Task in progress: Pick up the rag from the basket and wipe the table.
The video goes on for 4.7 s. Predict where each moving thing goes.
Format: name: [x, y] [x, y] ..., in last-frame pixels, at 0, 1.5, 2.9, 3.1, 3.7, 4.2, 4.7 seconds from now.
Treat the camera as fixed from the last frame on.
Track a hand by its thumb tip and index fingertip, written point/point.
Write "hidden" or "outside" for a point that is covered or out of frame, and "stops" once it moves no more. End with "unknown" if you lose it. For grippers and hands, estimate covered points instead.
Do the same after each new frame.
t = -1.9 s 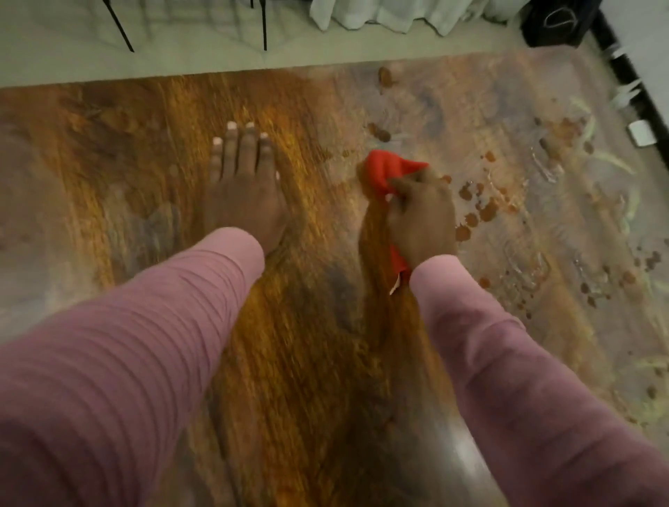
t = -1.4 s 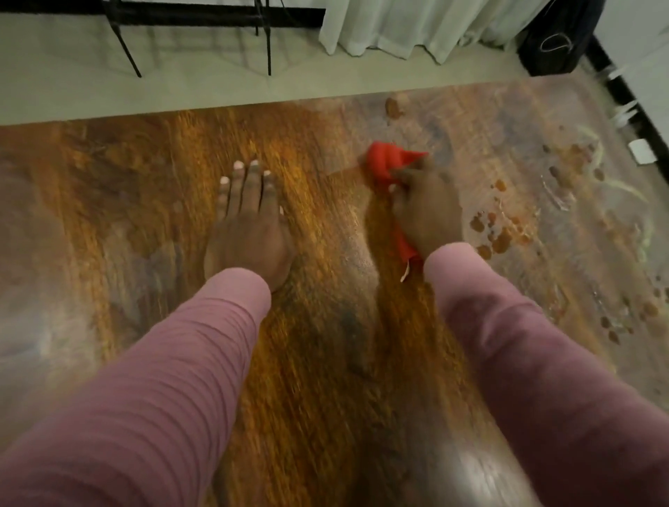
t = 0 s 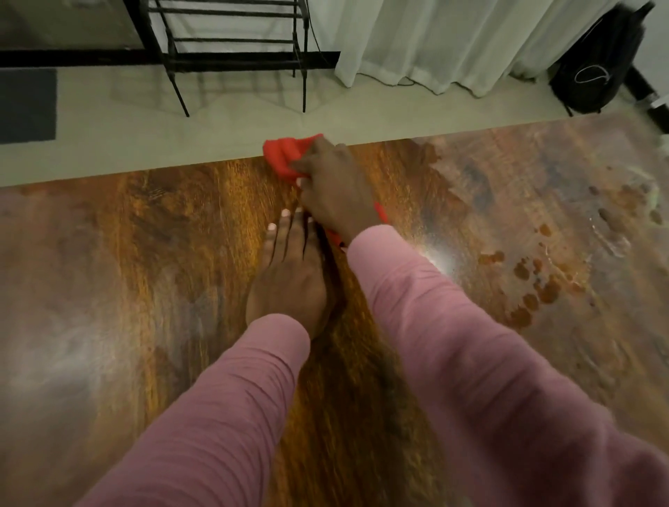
red cleaning rag: [293, 167] [414, 188] [490, 161] [463, 146] [454, 146] [503, 166] [507, 184]
left hand: [320, 251]/[305, 207] [323, 246]/[314, 208] [427, 207]/[409, 174] [433, 206]/[412, 173] [434, 208]/[414, 174] stops
right hand: [304, 175]/[294, 158] [417, 200]/[409, 180] [501, 165]/[491, 159] [473, 157]/[462, 156] [463, 158]/[453, 143] [512, 174]/[502, 164] [511, 187]/[510, 190]

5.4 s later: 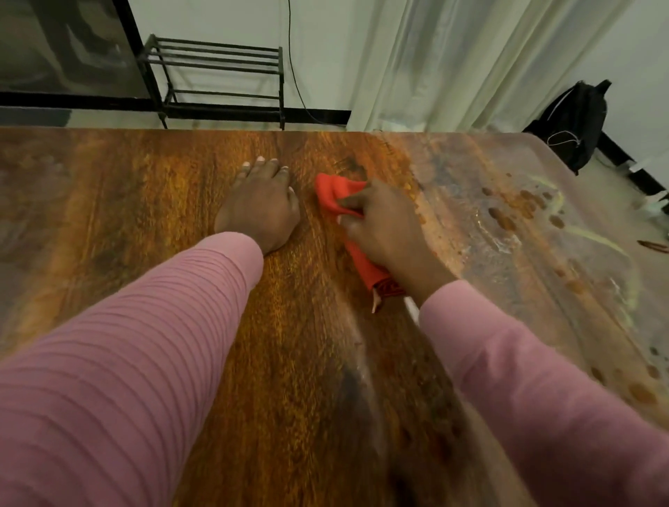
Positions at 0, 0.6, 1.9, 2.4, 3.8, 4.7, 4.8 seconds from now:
red cleaning rag: [344, 208] [389, 227] [385, 273] [392, 318] [460, 386] outside outside
left hand: [292, 185]/[282, 162] [288, 186]/[280, 164] [304, 302]/[289, 263] [308, 305]/[293, 262] [323, 446]/[312, 364] outside/[290, 416] outside/[292, 417]
right hand: [344, 214]/[339, 206] [391, 235]/[388, 220] [386, 282]/[380, 262] [399, 341]/[386, 319] [472, 416]/[462, 381] outside outside

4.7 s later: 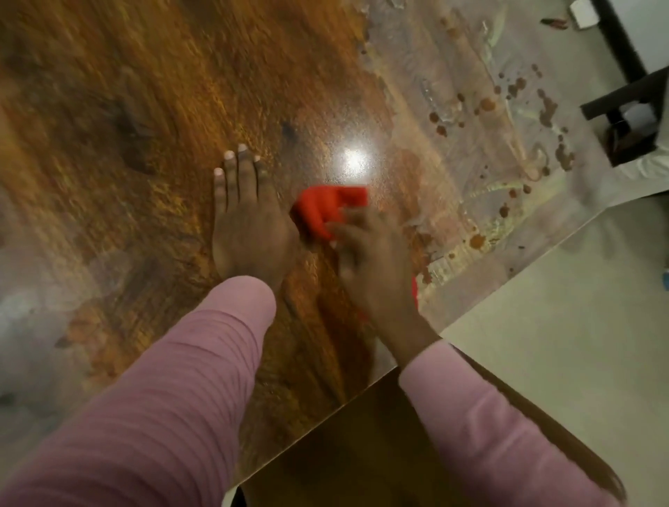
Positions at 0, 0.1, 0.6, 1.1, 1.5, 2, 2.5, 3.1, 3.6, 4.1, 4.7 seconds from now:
red cleaning rag: [328, 216] [326, 234] [331, 270] [331, 328] [424, 278] [462, 239] [467, 235] [507, 213] [491, 204] [488, 165] [467, 135]
left hand: [277, 195]/[251, 153] [276, 198]/[252, 154] [277, 196]/[258, 156] [281, 195]/[264, 156] [281, 198]/[263, 157] [282, 196]/[259, 155] [324, 209]/[299, 174] [391, 234]/[366, 205] [391, 235]/[365, 205] [397, 233]/[365, 204] [389, 233]/[360, 206]
right hand: [342, 238]/[329, 222] [339, 259]/[325, 246] [351, 293]/[339, 283] [338, 362]/[330, 336] [419, 307]/[418, 285] [462, 263]/[461, 242] [474, 255]/[466, 237] [511, 239]/[506, 219] [493, 227]/[487, 209] [495, 180]/[487, 165] [473, 148]/[467, 135]

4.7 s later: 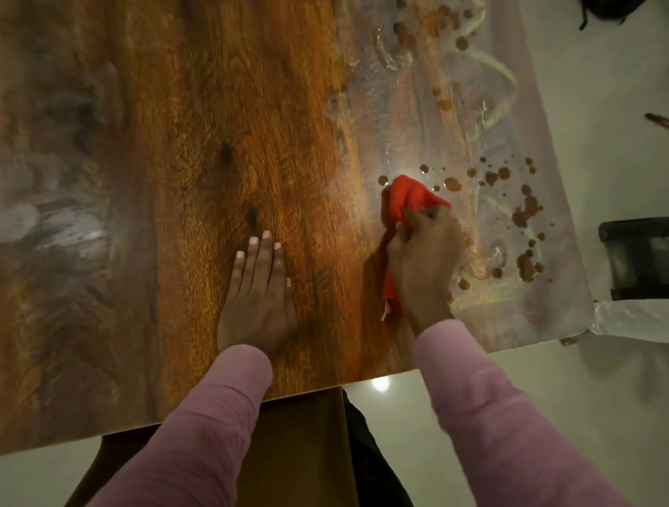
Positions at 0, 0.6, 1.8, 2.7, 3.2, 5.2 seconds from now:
red cleaning rag: [408, 209] [409, 190] [369, 125] [390, 56] [381, 25] hidden
left hand: [282, 278]/[269, 242] [284, 163]/[268, 131] [276, 128]/[260, 95] [300, 77]/[283, 47] [303, 73]/[286, 47] outside
right hand: [407, 224]/[411, 208] [407, 205]/[409, 190] [362, 140]/[360, 132] [393, 63]/[393, 58] [385, 34]/[380, 39] unknown

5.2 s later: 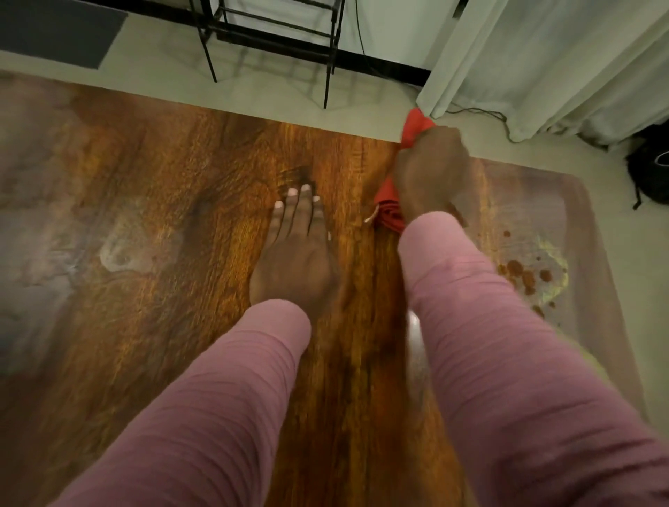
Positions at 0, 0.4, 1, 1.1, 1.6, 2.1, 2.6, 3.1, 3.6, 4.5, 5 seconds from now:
red cleaning rag: hidden hidden [426, 167] [428, 168] [532, 178] [544, 192] [536, 207] [497, 258] [493, 286] [471, 345] [474, 372]
left hand: [325, 227]/[312, 187] [326, 223]/[312, 186] [327, 226]/[312, 190] [339, 222]/[323, 186] [455, 195]/[448, 161] [456, 198]/[450, 164] [443, 206]/[433, 173] [432, 220]/[423, 186] [431, 222]/[425, 188] [433, 351]/[412, 296] [429, 349]/[412, 294]

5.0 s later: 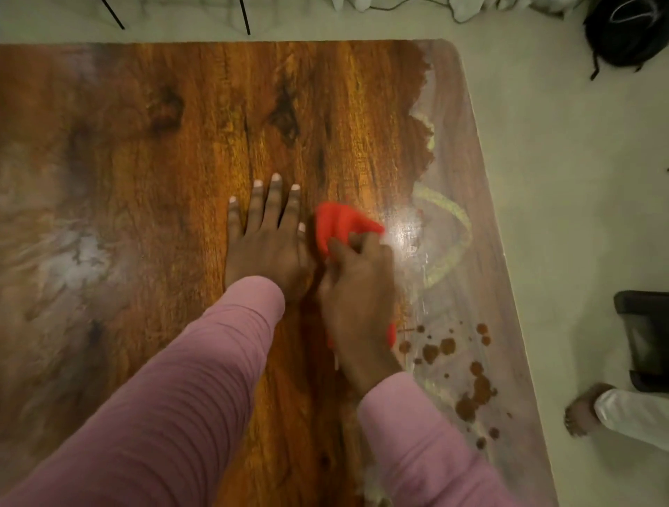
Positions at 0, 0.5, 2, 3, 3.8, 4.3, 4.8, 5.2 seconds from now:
red cleaning rag: [340, 232] [331, 253] [348, 296] [369, 369] [400, 411] [401, 414] [424, 503] outside
left hand: [302, 222]/[288, 182] [298, 221]/[287, 182] [300, 377]/[292, 326] [302, 375]/[293, 322] [301, 381]/[294, 325] [303, 411]/[296, 361] [295, 454]/[288, 396] [295, 453]/[288, 397]
right hand: [337, 258]/[333, 241] [330, 285]/[328, 266] [345, 320]/[342, 301] [366, 397]/[364, 369] [404, 435]/[403, 406] [403, 435]/[402, 404] outside/[417, 506] outside

